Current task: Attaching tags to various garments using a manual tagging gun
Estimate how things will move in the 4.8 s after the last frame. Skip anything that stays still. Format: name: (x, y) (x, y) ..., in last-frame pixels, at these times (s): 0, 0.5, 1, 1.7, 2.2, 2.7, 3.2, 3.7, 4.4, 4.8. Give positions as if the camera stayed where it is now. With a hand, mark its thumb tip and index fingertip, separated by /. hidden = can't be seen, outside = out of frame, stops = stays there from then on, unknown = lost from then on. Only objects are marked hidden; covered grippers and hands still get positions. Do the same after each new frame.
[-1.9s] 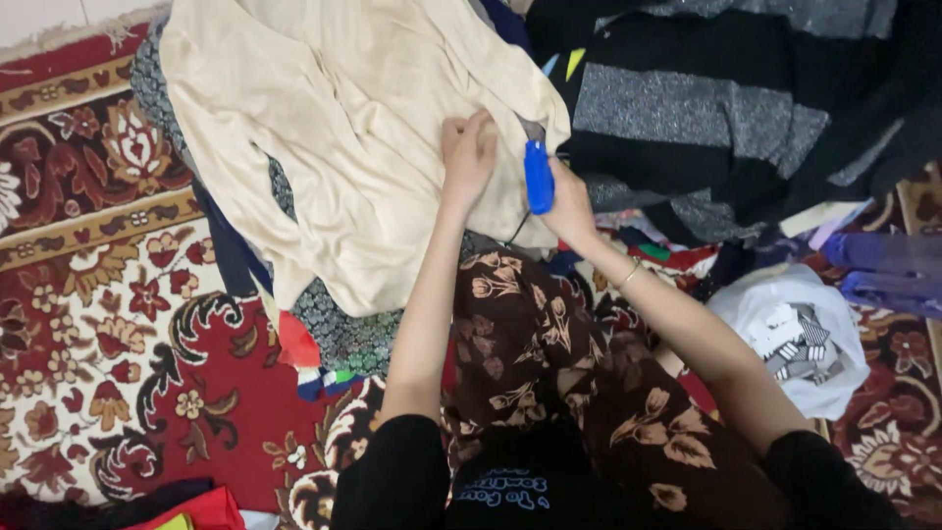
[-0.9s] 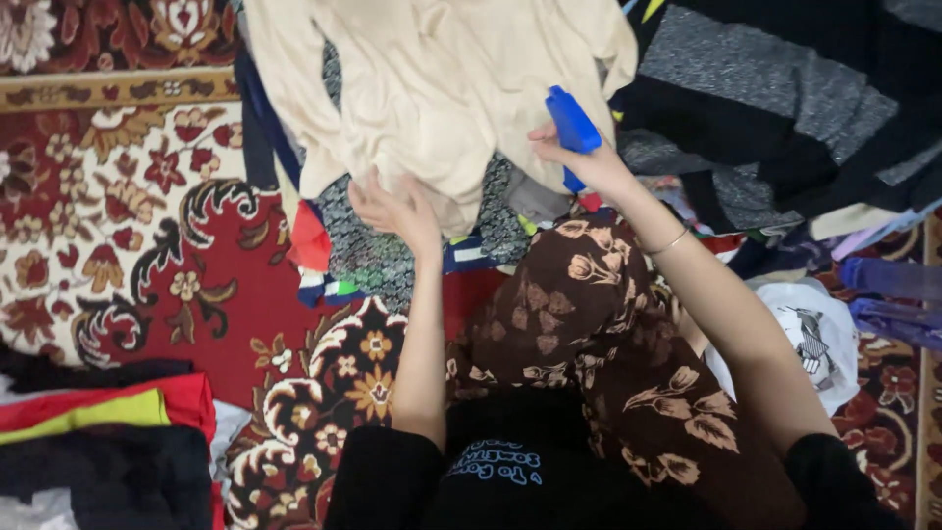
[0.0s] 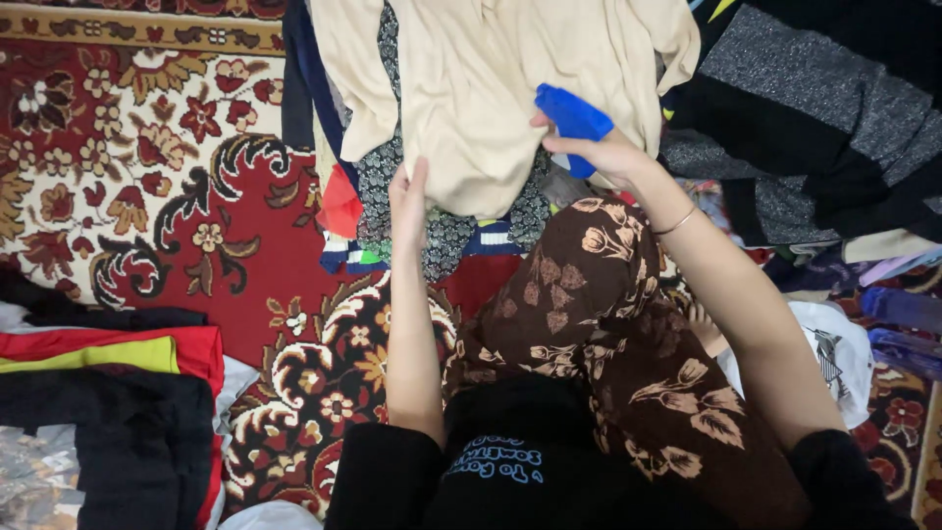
blue tagging gun: (574, 118) (615, 101) (623, 106) (629, 123) (641, 118) (708, 115) outside outside outside outside
cream cardigan: (493, 66) (495, 64) (496, 51) (482, 34) (478, 37) (479, 26) outside stops
black and grey striped sweater: (810, 110) (810, 110) (810, 110) (810, 110) (810, 110) (810, 110) (810, 110) (810, 110) (831, 59) (844, 66)
left hand: (424, 160)/(432, 160) (429, 170)/(408, 156) (535, 109)/(536, 80) (586, 108)/(575, 61) (589, 108)/(576, 61) (597, 110)/(582, 62) (765, 148)/(798, 80) (853, 119)/(881, 58) (887, 63)/(881, 38) (875, 73)/(851, 38)
right hand: (545, 145)/(537, 111) (576, 124)/(583, 114) (592, 123)/(600, 91) (601, 133)/(621, 106) (613, 126)/(632, 105) (673, 127)/(686, 108) (902, 125)/(937, 111) outside outside outside

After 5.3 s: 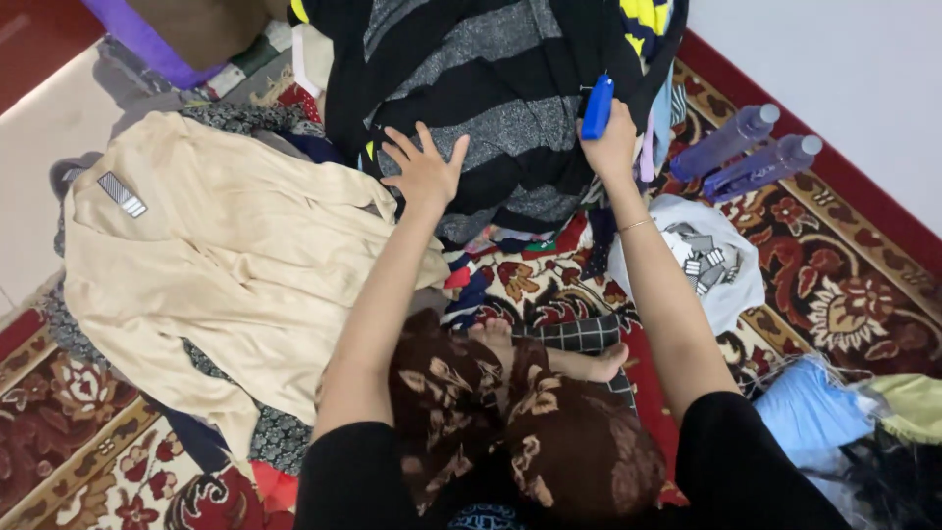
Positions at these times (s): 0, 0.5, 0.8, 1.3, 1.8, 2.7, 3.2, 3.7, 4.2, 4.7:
blue tagging gun: (598, 109) (584, 124) (589, 127) (590, 123) (602, 102) (588, 112) (578, 106) (578, 112) (633, 119) (625, 133)
black and grey striped sweater: (478, 96) (473, 123) (472, 123) (469, 120) (478, 113) (470, 110) (462, 110) (454, 97) (474, 97) (483, 127)
left hand: (465, 140)/(419, 128) (458, 168)/(415, 145) (445, 164)/(385, 166) (450, 176)/(388, 174) (407, 153)/(399, 159) (426, 152)/(401, 154) (421, 148)/(394, 152) (420, 155)/(404, 161) (436, 141)/(431, 149) (442, 169)/(440, 170)
right hand: (582, 121)/(602, 112) (590, 139)/(598, 123) (596, 148)/(603, 125) (592, 143)/(603, 125) (589, 123)/(603, 106) (570, 122)/(587, 104) (572, 119)/(583, 104) (568, 125)/(582, 112) (591, 122)/(611, 119) (597, 135)/(606, 120)

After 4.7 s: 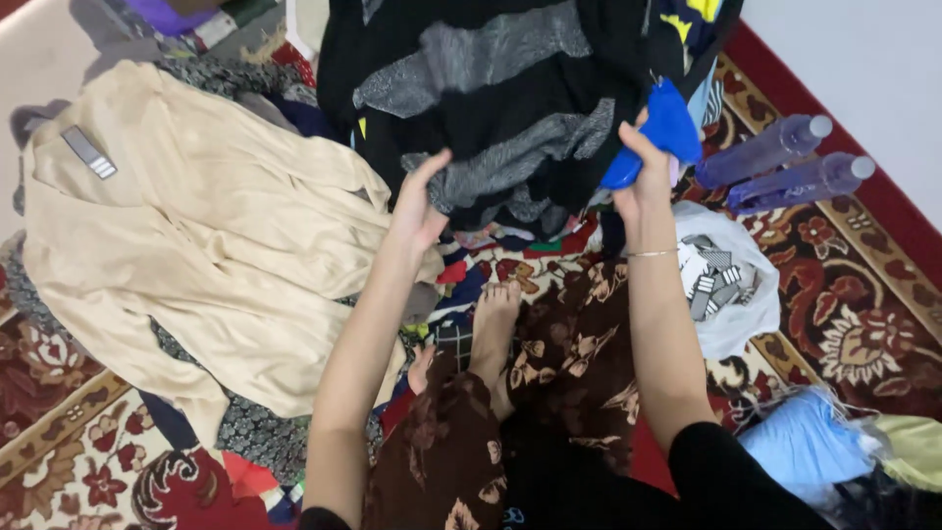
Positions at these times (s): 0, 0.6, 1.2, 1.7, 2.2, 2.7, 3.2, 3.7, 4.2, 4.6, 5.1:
blue tagging gun: (662, 130) (656, 147) (627, 132) (668, 152) (605, 144) (554, 170) (560, 184) (603, 166) (581, 174) (631, 149) outside
black and grey striped sweater: (500, 103) (496, 113) (496, 106) (536, 110) (496, 109) (500, 110) (520, 84) (507, 102) (509, 97) (524, 104) (528, 90)
left hand: (452, 153)/(449, 153) (428, 126)/(392, 147) (394, 124)/(382, 124) (479, 193)/(475, 191) (387, 173)/(349, 129) (374, 146)/(383, 139) (509, 139)/(509, 136) (437, 184)/(441, 156) (457, 136)/(465, 98) (442, 164)/(435, 119) (454, 131)/(433, 122)
right hand: (630, 128)/(642, 112) (610, 140)/(648, 113) (601, 140)/(621, 128) (633, 152)/(648, 145) (571, 137)/(600, 100) (546, 173)/(557, 160) (511, 196)/(541, 150) (555, 161)/(566, 149) (525, 174)/(547, 167) (589, 144)/(605, 144) (592, 22)/outside

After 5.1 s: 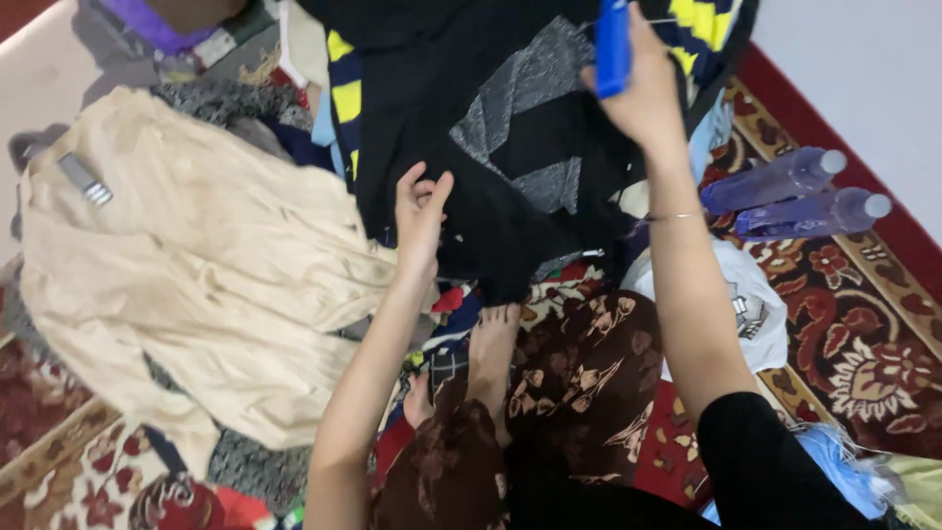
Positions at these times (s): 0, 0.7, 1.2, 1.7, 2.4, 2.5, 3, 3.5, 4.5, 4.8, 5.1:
blue tagging gun: (612, 47) (666, 157) (797, 251) (655, 153) (620, 164) (617, 165) (617, 159) (631, 136) (539, 96) (519, 97) (507, 105)
black and grey striped sweater: (515, 155) (520, 186) (539, 256) (505, 214) stops
left hand: (445, 178)/(425, 165) (405, 171)/(404, 179) (420, 218)/(418, 183) (448, 160)/(447, 137) (511, 135)/(502, 112) (511, 135)/(502, 112) (512, 133)/(501, 118) (513, 135)/(504, 131) (503, 137)/(503, 137) (500, 136)/(502, 135) (494, 135)/(497, 140)
right hand: (587, 71)/(617, 0) (621, 174)/(628, 131) (732, 256)/(750, 207) (637, 157)/(665, 123) (613, 147)/(587, 158) (610, 152)/(584, 159) (618, 163)/(592, 143) (622, 141)/(591, 128) (523, 123)/(529, 106) (519, 129)/(522, 109) (519, 137)/(512, 108)

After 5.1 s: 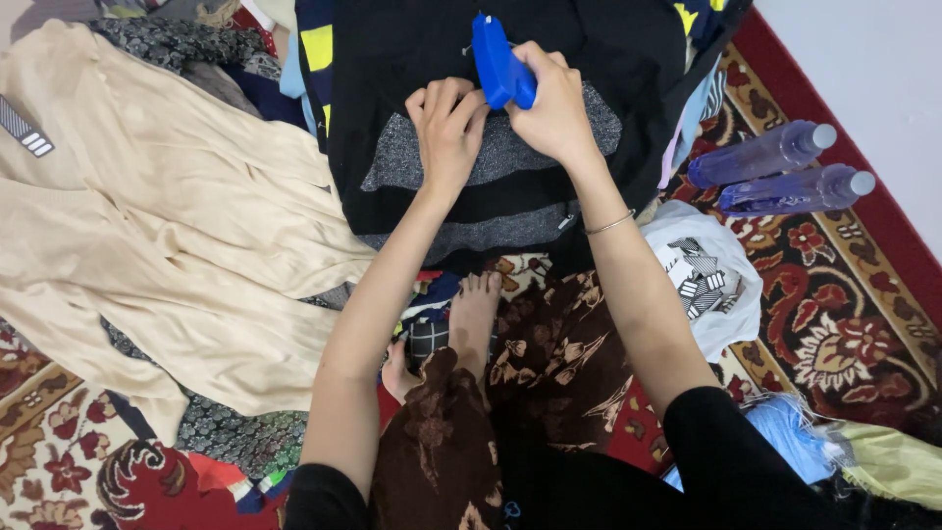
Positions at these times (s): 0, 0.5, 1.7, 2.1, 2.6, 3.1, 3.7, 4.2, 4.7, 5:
blue tagging gun: (499, 63) (496, 86) (685, 123) (794, 273) (786, 317) (773, 310) (685, 223) (533, 115) (525, 118) (525, 120)
left hand: (484, 97)/(486, 102) (476, 101)/(481, 105) (511, 107)/(515, 94) (663, 247)/(675, 238) (691, 295)/(702, 290) (678, 275)/(686, 271) (544, 122)/(551, 109) (462, 60)/(472, 56) (485, 79)/(477, 65) (482, 75)/(475, 69)
right hand: (511, 101)/(504, 67) (509, 117)/(505, 85) (626, 129)/(647, 120) (738, 264)/(761, 258) (749, 318)/(767, 300) (752, 297)/(746, 288) (672, 230)/(646, 204) (513, 115)/(500, 114) (507, 121)/(495, 121) (505, 123)/(494, 124)

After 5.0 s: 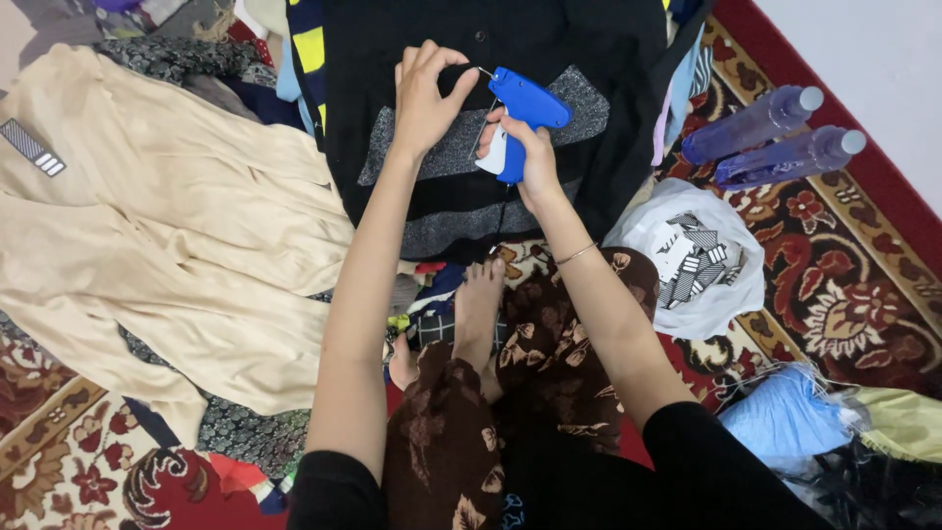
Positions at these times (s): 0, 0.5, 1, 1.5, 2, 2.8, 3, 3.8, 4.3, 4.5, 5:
blue tagging gun: (521, 113) (518, 113) (519, 114) (518, 116) (498, 106) (493, 112) (494, 117) (500, 115) (510, 97) stops
left hand: (475, 72)/(467, 67) (472, 70)/(468, 70) (473, 72)/(472, 67) (478, 85)/(480, 77) (469, 77)/(473, 63) (472, 81)/(474, 71) (472, 86)/(475, 71) (469, 96)/(470, 78) (465, 93)/(468, 78) stops
right hand: (501, 118)/(490, 120) (498, 117)/(487, 121) (494, 120)/(488, 122) (496, 122)/(491, 126) (486, 120)/(497, 118) (480, 119)/(495, 112) (477, 125)/(498, 110) (479, 119)/(495, 125) (485, 102)/(488, 124) stops

